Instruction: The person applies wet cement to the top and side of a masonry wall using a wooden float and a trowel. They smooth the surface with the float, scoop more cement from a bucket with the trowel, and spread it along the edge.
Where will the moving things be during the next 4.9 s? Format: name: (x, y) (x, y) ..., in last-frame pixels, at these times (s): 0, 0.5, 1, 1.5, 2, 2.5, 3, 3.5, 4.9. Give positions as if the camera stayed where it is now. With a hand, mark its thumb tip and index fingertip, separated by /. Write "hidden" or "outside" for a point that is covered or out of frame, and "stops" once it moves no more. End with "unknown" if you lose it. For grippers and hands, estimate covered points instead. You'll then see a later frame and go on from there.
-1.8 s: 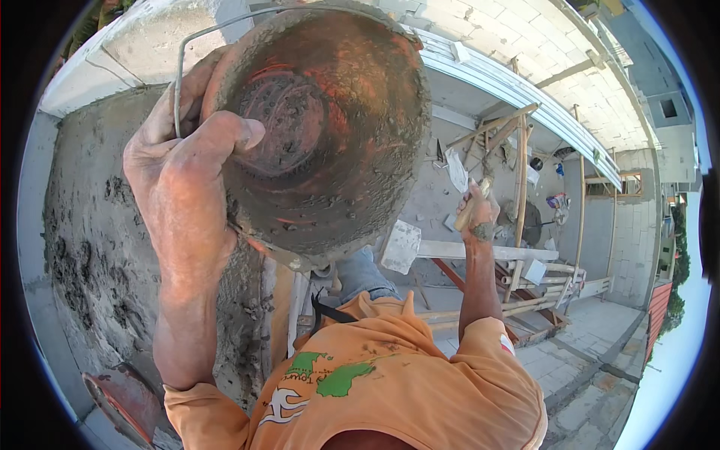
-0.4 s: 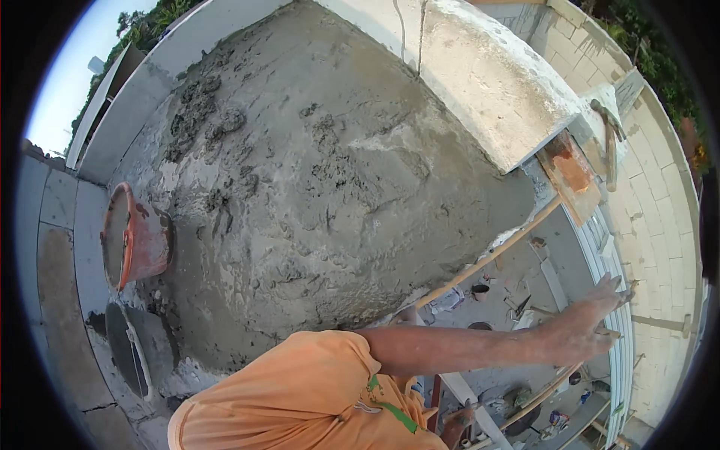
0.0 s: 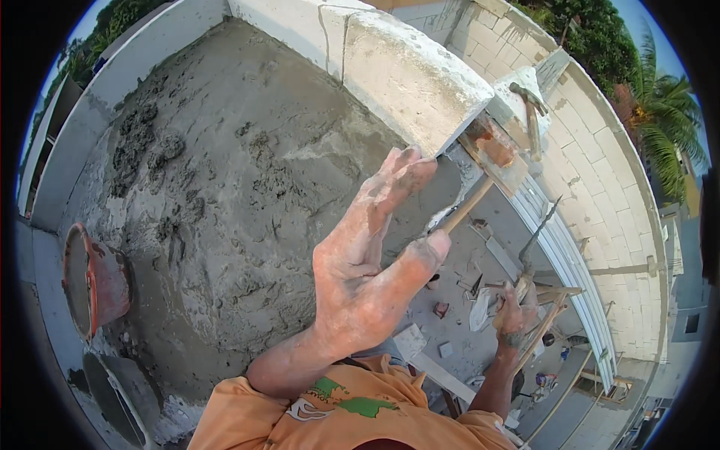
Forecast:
metal trowel with wooden handle: (528, 256) (426, 206) (532, 127) (484, 174) (465, 166) (463, 164) (473, 177) stops
rectangular wooden float: (495, 152) (495, 152) (495, 152) (495, 152) (495, 152) (495, 152) (491, 160) (492, 161) (354, 136)
left hand: (434, 252)/(420, 162) (162, 382)/(126, 362) (176, 440)/(170, 438) (169, 408)/(166, 409) (163, 397)/(161, 398) (170, 414)/(170, 415) (183, 440)/(182, 435) (176, 422)/(175, 421) (190, 428)/(190, 426)
right hand: (511, 284)/(514, 283) (431, 227)/(440, 192) (519, 177)/(524, 167) (484, 198)/(500, 186) (464, 192)/(478, 174) (466, 188)/(480, 173) (486, 149)/(496, 125) (488, 146)/(505, 136) (344, 134)/(364, 95)

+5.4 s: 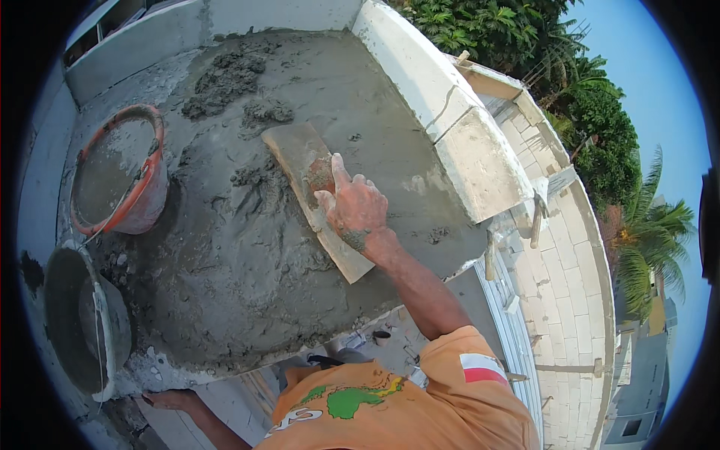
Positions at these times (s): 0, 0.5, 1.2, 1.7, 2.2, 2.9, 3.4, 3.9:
rectangular wooden float: (316, 197) (401, 143) (375, 96) (302, 86) (359, 65) (349, 56) (323, 53) (333, 55)
left hand: (143, 391)/(143, 384) (157, 379)/(144, 393) (156, 392)/(146, 399) (154, 405)/(147, 404) (151, 408)/(149, 403) (161, 411)/(148, 418) (166, 401)/(152, 414) (162, 408)/(152, 419)
right hand: (321, 198)/(341, 159) (402, 134)/(421, 115) (378, 87)/(390, 77) (304, 79)/(318, 65) (359, 59)/(372, 57) (354, 55)/(363, 46) (323, 49)/(332, 40) (334, 53)/(342, 44)

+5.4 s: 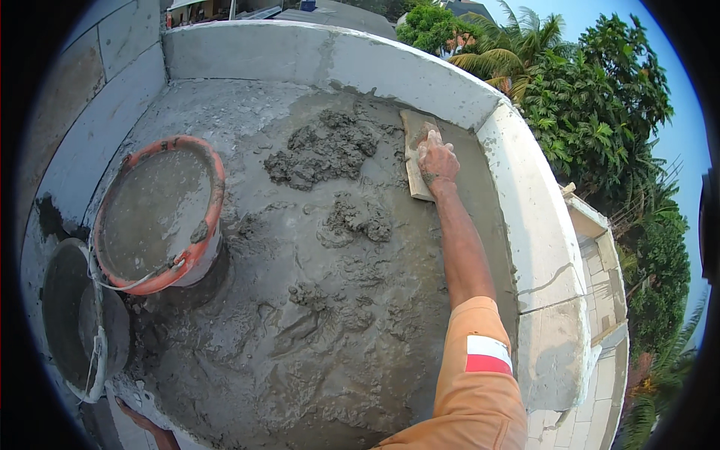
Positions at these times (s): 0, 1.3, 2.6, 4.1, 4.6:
rectangular wooden float: (421, 153) (384, 150) (443, 164) (376, 142) (429, 168)
right hand: (429, 149)/(436, 131) (395, 145)/(404, 118) (447, 156)/(461, 142) (386, 141)/(389, 118) (439, 169)/(443, 147)

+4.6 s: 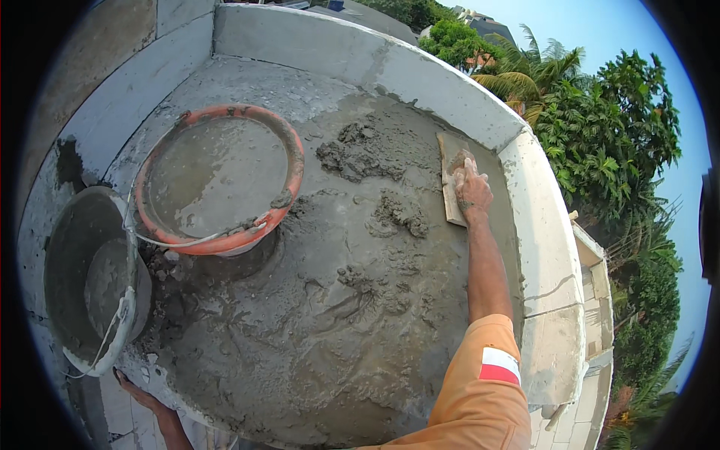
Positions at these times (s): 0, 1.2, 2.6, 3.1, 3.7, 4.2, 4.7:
rectangular wooden float: (454, 178) (466, 176) (492, 234) (459, 237) (456, 226) (439, 220) (507, 250)
left hand: (120, 378)/(117, 368) (123, 383)/(118, 374) (138, 361)/(111, 361) (128, 363)/(113, 362) (129, 367)/(117, 359) (128, 362)/(117, 350) (136, 360)/(113, 355)
right hand: (463, 180)/(469, 161) (470, 168)/(477, 156) (498, 233)/(508, 219) (475, 249)/(490, 225) (465, 235)/(473, 212) (452, 226)/(462, 204) (509, 255)/(523, 239)

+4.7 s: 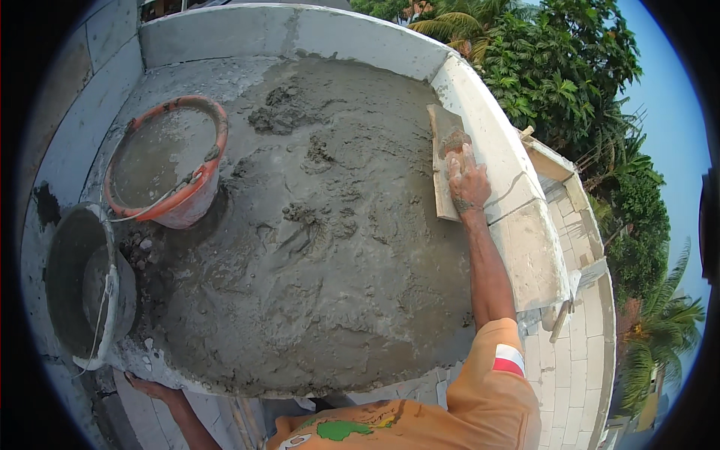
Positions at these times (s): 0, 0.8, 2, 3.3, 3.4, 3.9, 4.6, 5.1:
rectangular wooden float: (449, 161) (444, 169) (360, 131) (370, 189) (355, 194) (386, 161) (389, 202) (356, 272)
left hand: (144, 365)/(124, 369) (150, 355)/(124, 366) (136, 381)/(131, 375) (131, 368)/(128, 364) (133, 372)/(132, 370) (136, 361)/(134, 362) (137, 374)/(134, 365) (133, 376)/(132, 364)
right hand: (452, 164)/(463, 147) (454, 173)/(464, 155) (371, 130)/(377, 106) (381, 185)/(392, 165) (355, 196)/(367, 169) (390, 168)/(388, 147) (387, 203)/(403, 164) (372, 278)/(377, 231)

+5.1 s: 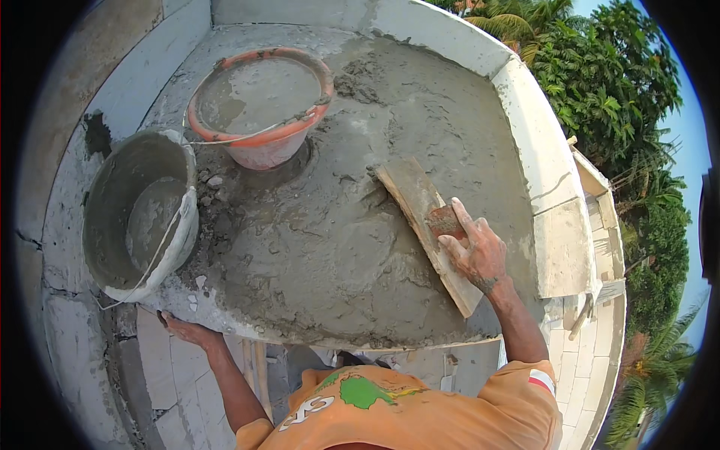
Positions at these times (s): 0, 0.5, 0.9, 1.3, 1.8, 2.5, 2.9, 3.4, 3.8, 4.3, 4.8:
rectangular wooden float: (431, 233) (413, 244) (420, 206) (477, 180) (446, 163) (432, 130) (409, 110) (380, 97) (445, 112) (408, 101) (462, 113)
left hand: (165, 316)/(165, 305) (176, 303)/(157, 305) (188, 300)/(157, 310) (182, 305)/(157, 313) (170, 312)/(160, 311) (169, 327)/(164, 315) (169, 326)/(166, 316) (168, 327)/(163, 318) (172, 328)/(165, 320) (167, 328)/(162, 322) (169, 334)/(164, 327)
right hand: (443, 241)/(456, 199) (433, 263)/(439, 221) (435, 218)/(439, 180) (481, 178)/(494, 152) (451, 158)/(462, 130) (432, 127)/(441, 98) (410, 104)/(417, 79) (390, 90)/(394, 65) (445, 102)/(454, 84) (406, 93)/(413, 70) (459, 101)/(471, 90)

